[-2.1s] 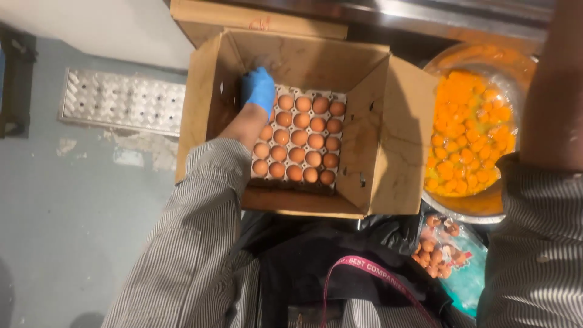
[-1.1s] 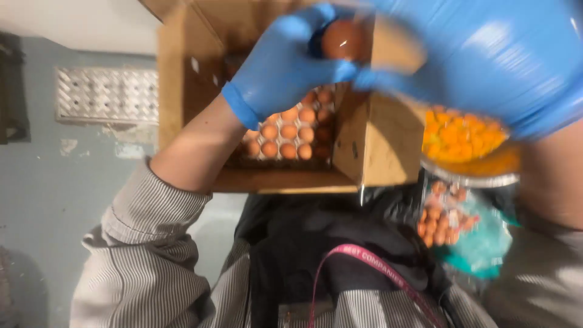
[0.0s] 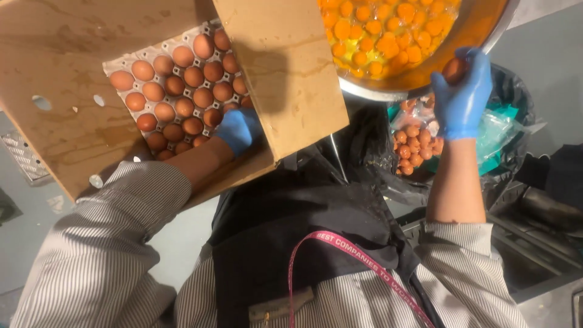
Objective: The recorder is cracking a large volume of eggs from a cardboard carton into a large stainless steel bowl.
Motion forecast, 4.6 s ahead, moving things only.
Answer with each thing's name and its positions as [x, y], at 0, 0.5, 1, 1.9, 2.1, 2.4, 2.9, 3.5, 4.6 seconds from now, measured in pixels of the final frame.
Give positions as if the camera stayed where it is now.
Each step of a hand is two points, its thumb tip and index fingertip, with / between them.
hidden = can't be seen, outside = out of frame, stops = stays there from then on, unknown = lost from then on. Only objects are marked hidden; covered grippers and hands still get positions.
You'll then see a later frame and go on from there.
brown egg: [455, 68] [474, 36] hidden hidden hidden hidden hidden hidden hidden
brown egg: [254, 119] [242, 110] [409, 96] [438, 34] [451, 28] [488, 100] hidden hidden hidden
brown egg: [264, 105] [264, 105] [264, 105] [243, 98] [237, 96] [175, 74] [422, 68] [438, 46] hidden
brown egg: [241, 85] [241, 85] [241, 85] [241, 85] [241, 85] [241, 85] hidden hidden [454, 82]
left hand: [247, 118]/[248, 112] [246, 118]/[237, 112] [394, 111]/[395, 44] [257, 110]/[257, 107] [240, 108]/[233, 90] [190, 91]/[181, 63] [336, 63]/[326, 42] [239, 100]/[242, 89] [246, 134]/[233, 88]
right hand: [435, 79]/[455, 58] [461, 43]/[481, 32] [383, 91]/[420, 53] [429, 43]/[439, 38] [447, 34]/[454, 25] [472, 101]/[496, 83] [409, 73]/[423, 52] [430, 52]/[441, 43] [433, 85]/[453, 71]

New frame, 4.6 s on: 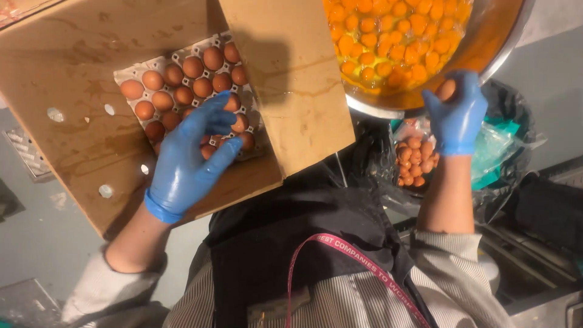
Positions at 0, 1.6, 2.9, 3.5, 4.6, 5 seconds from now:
brown egg: [240, 75] [240, 75] [392, 102] [416, 56] hidden hidden
brown egg: [245, 141] [245, 141] hidden hidden [394, 100] [445, 61]
brown egg: [233, 52] [233, 52] [233, 52] [233, 52] [233, 52] [208, 55]
left hand: [240, 144]/[227, 100] [233, 124]/[225, 91] [295, 145]/[285, 92] [244, 142]/[246, 137] [268, 138]/[272, 92] [233, 56]/[227, 41]
right hand: [425, 93]/[444, 79] outside [375, 101]/[386, 82] [403, 57]/[420, 48] [377, 104]/[391, 86] [434, 69]/[448, 53]

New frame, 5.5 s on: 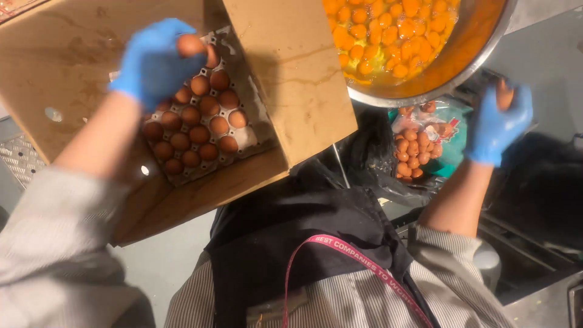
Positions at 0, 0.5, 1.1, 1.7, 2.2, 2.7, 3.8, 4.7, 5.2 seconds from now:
brown egg: [189, 46] [383, 97] [448, 48] hidden hidden hidden hidden hidden hidden
brown egg: [238, 118] [238, 118] [238, 118] [292, 115] [344, 112] [440, 77] hidden hidden hidden
brown egg: [229, 98] [229, 98] [229, 98] [229, 98] [229, 98] hidden [410, 90] hidden hidden
brown egg: [220, 79] [220, 79] [220, 79] [220, 79] [220, 79] [220, 79] [220, 79] [227, 67] [421, 104]
left hand: [202, 59]/[197, 44] [350, 131]/[343, 68] [222, 110]/[216, 86] [242, 119]/[240, 116] [315, 137]/[308, 79] [238, 115]/[228, 103] [298, 89]/[283, 47] [236, 92]/[229, 49] [214, 43]/[204, 35]
right hand: [485, 88]/[490, 95] [372, 94]/[387, 70] [441, 56]/[450, 51] [478, 122]/[505, 105] [331, 111]/[348, 82] [424, 74]/[435, 66] [395, 94]/[405, 80] [451, 128]/[486, 101] [409, 99]/[422, 90]

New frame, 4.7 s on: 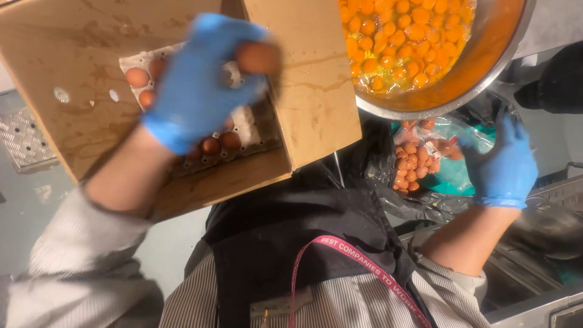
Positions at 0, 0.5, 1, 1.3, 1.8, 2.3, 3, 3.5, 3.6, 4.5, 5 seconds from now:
brown egg: [258, 58] [432, 114] [451, 65] [509, 76] hidden hidden hidden hidden hidden hidden hidden
brown egg: hidden hidden hidden [203, 38] [404, 128] [460, 86] hidden hidden hidden hidden hidden
brown egg: [230, 140] [230, 140] [230, 140] [230, 140] [230, 140] [235, 133] [242, 123] [419, 92] [434, 105] hidden hidden
brown egg: [225, 121] [225, 121] [225, 121] [225, 121] [225, 121] [225, 121] hidden hidden hidden [269, 109] [438, 102]
left hand: [264, 84]/[264, 41] [243, 34]/[234, 25] [227, 57]/[223, 44] [213, 50]/[200, 33] [403, 137]/[407, 86] [234, 147]/[238, 144] [240, 139]/[244, 119] [287, 89]/[276, 40] [243, 88]/[233, 61] [283, 125]/[260, 94] [248, 77]/[229, 48]
right hand: [461, 139]/[498, 116] [421, 108]/[435, 100] [440, 70]/[450, 66] [498, 83]/[509, 79] [387, 118]/[420, 89] [444, 86]/[458, 72] [458, 148]/[495, 133] [402, 95]/[418, 78] [421, 102]/[437, 90] [442, 141]/[485, 117] [426, 99]/[441, 88]

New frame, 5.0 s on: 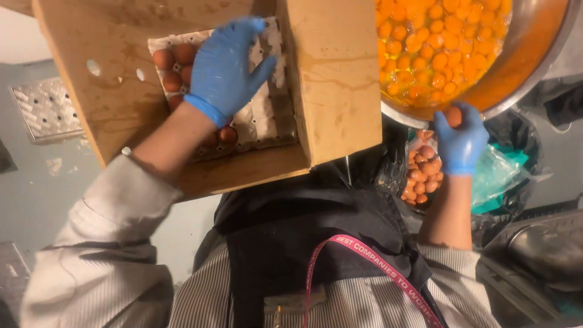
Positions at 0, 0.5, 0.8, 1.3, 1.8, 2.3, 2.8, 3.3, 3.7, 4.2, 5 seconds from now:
brown egg: [453, 116] [469, 87] [449, 167] hidden hidden hidden hidden hidden hidden hidden hidden
brown egg: hidden hidden [240, 61] [445, 118] [473, 89] hidden hidden hidden hidden hidden hidden
brown egg: [237, 72] [237, 72] [237, 72] [237, 72] [237, 72] [242, 72] [331, 53] [448, 126] [459, 81] hidden hidden
brown egg: [232, 53] [232, 53] [232, 53] [232, 53] [232, 53] [232, 53] hidden hidden hidden [240, 35] [455, 106]
left hand: [274, 70]/[259, 41] [242, 91]/[237, 86] [255, 87]/[236, 45] [276, 62]/[271, 32] [235, 88]/[226, 66] [230, 76]/[227, 67] [300, 71]/[292, 39] [265, 40]/[261, 21] [228, 58]/[229, 40] [244, 61]/[243, 23] [235, 144]/[242, 137]
right hand: [441, 111]/[457, 102] [455, 90]/[470, 88] [450, 149]/[480, 122] [433, 114]/[451, 102] [459, 92]/[477, 88] [467, 137]/[482, 107] [458, 148]/[485, 127] [436, 121]/[453, 111] [452, 85]/[458, 83] [483, 151]/[510, 137] [442, 104]/[461, 96]

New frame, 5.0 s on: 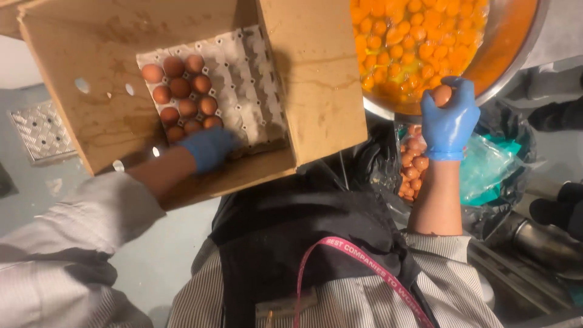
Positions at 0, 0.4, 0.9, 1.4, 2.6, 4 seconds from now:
brown egg: [442, 95] [506, 101] hidden hidden hidden hidden
brown egg: hidden hidden [364, 125] [436, 100] hidden hidden
brown egg: [212, 123] [212, 123] [212, 123] hidden hidden [498, 116]
brown egg: [208, 105] [208, 105] [208, 105] hidden hidden [187, 86]
left hand: [227, 148]/[234, 141] [224, 143]/[226, 143] [365, 136]/[378, 82] [227, 129]/[219, 112] [428, 77]/[419, 41] [191, 93]/[188, 77]
right hand: [428, 93]/[446, 84] [487, 98]/[499, 88] [352, 124]/[377, 93] [435, 102]/[448, 93] [489, 44]/[504, 26] [468, 113]/[501, 96]

